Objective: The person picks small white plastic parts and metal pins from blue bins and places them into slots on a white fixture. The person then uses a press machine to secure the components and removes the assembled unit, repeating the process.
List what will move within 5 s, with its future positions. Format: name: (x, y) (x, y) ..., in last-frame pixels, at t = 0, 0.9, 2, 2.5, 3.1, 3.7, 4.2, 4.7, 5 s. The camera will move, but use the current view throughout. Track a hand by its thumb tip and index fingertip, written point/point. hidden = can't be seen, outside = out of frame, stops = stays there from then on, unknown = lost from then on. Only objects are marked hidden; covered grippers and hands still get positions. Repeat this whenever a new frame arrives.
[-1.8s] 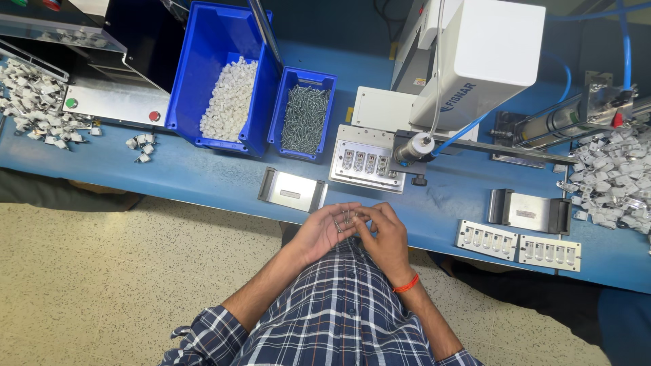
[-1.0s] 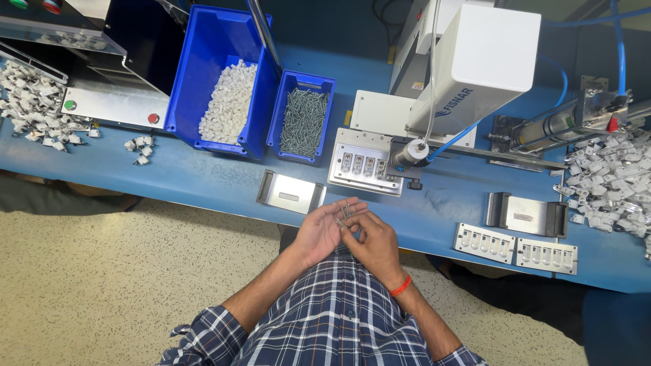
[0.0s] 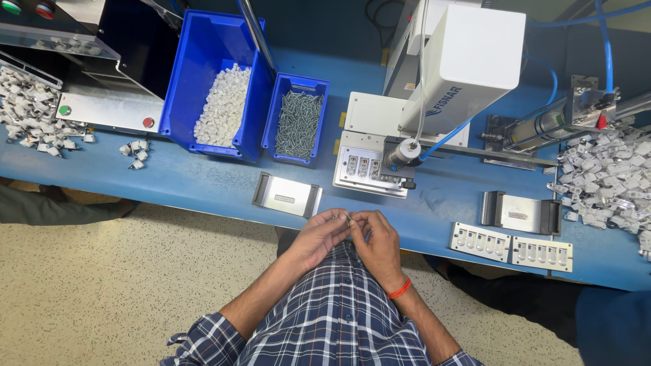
bunch of metal pins: (348, 219) (343, 224) (323, 226) (317, 226) (339, 227) (376, 232) (378, 230) (349, 220) (350, 218)
left hand: (343, 215)/(348, 216) (338, 217)/(343, 217) (320, 223)/(326, 225) (315, 221)/(325, 224) (339, 225)/(346, 226) (373, 228)/(377, 230) (374, 227)/(380, 229) (355, 214)/(363, 216) (358, 216)/(364, 215)
right hand: (352, 224)/(354, 219) (345, 227)/(349, 223) (325, 229)/(327, 221) (326, 231)/(328, 224) (348, 231)/(349, 225) (387, 235)/(387, 227) (389, 232)/(390, 227) (437, 196)/(439, 191) (442, 174)/(445, 171)

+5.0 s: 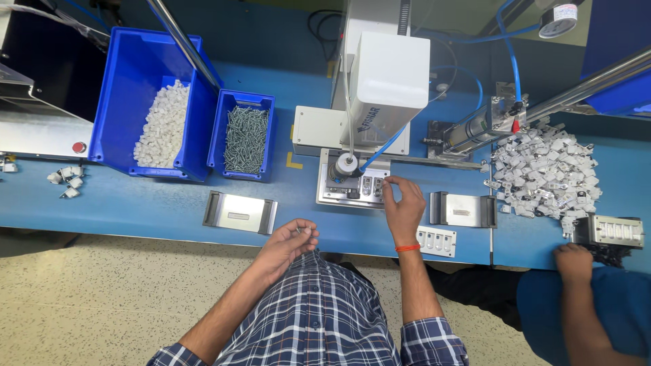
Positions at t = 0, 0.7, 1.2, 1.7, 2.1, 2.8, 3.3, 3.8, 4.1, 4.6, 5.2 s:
bunch of metal pins: (301, 232) (300, 232) (308, 235) (299, 231) (290, 231) (291, 232) (277, 226) (277, 227) (287, 227) (265, 216) (273, 220)
left hand: (308, 229)/(315, 227) (309, 229)/(314, 228) (319, 235)/(322, 238) (306, 229)/(316, 229) (293, 232)/(305, 221) (297, 233)/(305, 217) (281, 224)/(283, 215) (281, 225)/(290, 219) (285, 228)/(292, 215) (276, 217)/(279, 211) (277, 219)/(285, 215)
right hand: (384, 182)/(388, 180) (381, 183)/(383, 180) (322, 239)/(322, 230) (322, 220)/(321, 215) (330, 184)/(332, 179) (290, 234)/(291, 224) (318, 190)/(320, 183) (311, 186)/(310, 175) (294, 223)/(291, 211) (300, 196)/(300, 189) (305, 183)/(308, 179)

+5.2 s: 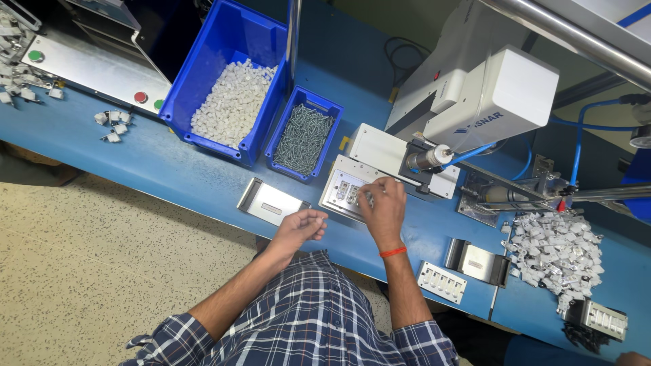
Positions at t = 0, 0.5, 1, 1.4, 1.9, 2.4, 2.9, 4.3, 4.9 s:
bunch of metal pins: (314, 220) (315, 219) (330, 220) hidden hidden hidden hidden hidden hidden
white five-slot fixture plate: (357, 196) (357, 196) (357, 196) (357, 196) (357, 196) (353, 193) (354, 194) (262, 202) (265, 202)
handful of small white plastic parts: hidden hidden hidden hidden hidden hidden hidden (231, 111) (214, 124)
left hand: (320, 220)/(327, 218) (320, 218)/(327, 219) (328, 220)/(333, 224) (313, 203)/(320, 200) (218, 144)/(222, 141) (233, 133)/(233, 119) (243, 137)/(240, 123) (234, 110)/(234, 113) (210, 118)/(219, 113)
right hand: (359, 194)/(362, 191) (357, 189)/(359, 188) (335, 224)/(334, 216) (350, 200)/(352, 193) (346, 192)/(349, 186) (338, 197)/(349, 175) (350, 216)/(359, 176) (262, 221)/(269, 196) (286, 240)/(287, 229)

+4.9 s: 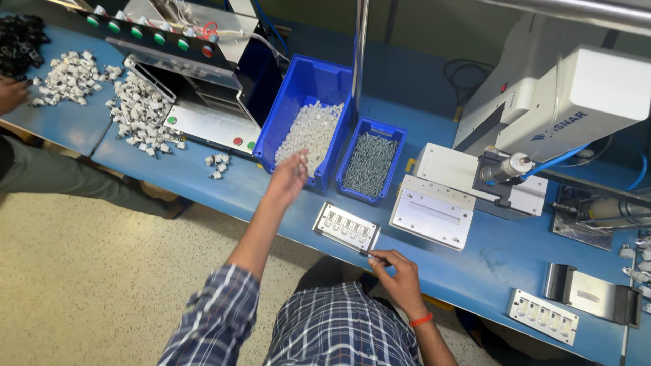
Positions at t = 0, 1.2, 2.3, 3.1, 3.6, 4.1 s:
handful of small white plastic parts: (302, 160) (320, 243) (324, 237) (330, 235) (321, 241) (319, 240)
left hand: (299, 155)/(306, 150) (326, 236)/(336, 238) (322, 231)/(339, 229) (332, 231)/(344, 228) (325, 231)/(332, 233) (322, 231)/(330, 232)
right hand: (371, 262)/(371, 251) (379, 244)/(382, 238) (365, 234)/(370, 230) (355, 230)/(354, 226) (367, 236)/(368, 231) (365, 235)/(368, 232)

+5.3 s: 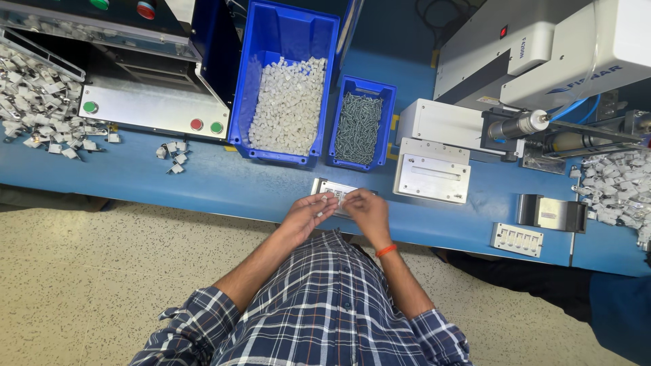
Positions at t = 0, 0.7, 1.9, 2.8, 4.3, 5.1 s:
handful of small white plastic parts: (323, 209) (305, 213) (307, 214) (318, 202) hidden hidden
assembled white plastic units: hidden hidden hidden hidden (345, 198) (374, 205)
left hand: (325, 200)/(333, 196) (309, 200)/(314, 199) (309, 197)/(317, 203) (316, 198)/(319, 199) (328, 205)/(332, 190) (343, 202)/(344, 194)
right hand: (344, 203)/(346, 199) (350, 197)/(352, 192) (341, 196)/(342, 193) (320, 202)/(319, 194) (339, 205)/(344, 194) (379, 207)/(376, 197)

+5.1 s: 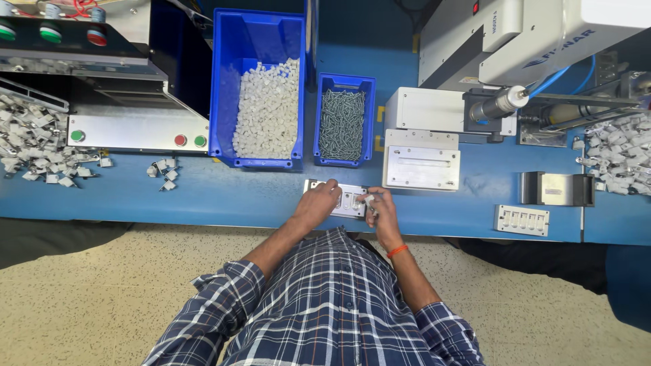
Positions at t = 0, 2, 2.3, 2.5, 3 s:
white five-slot fixture plate: (345, 200) (345, 200) (345, 200) (338, 197) (319, 210)
left hand: (337, 200)/(337, 192) (118, 171)/(128, 169) (291, 209)/(289, 201) (291, 215)/(290, 198) (290, 224)/(284, 192)

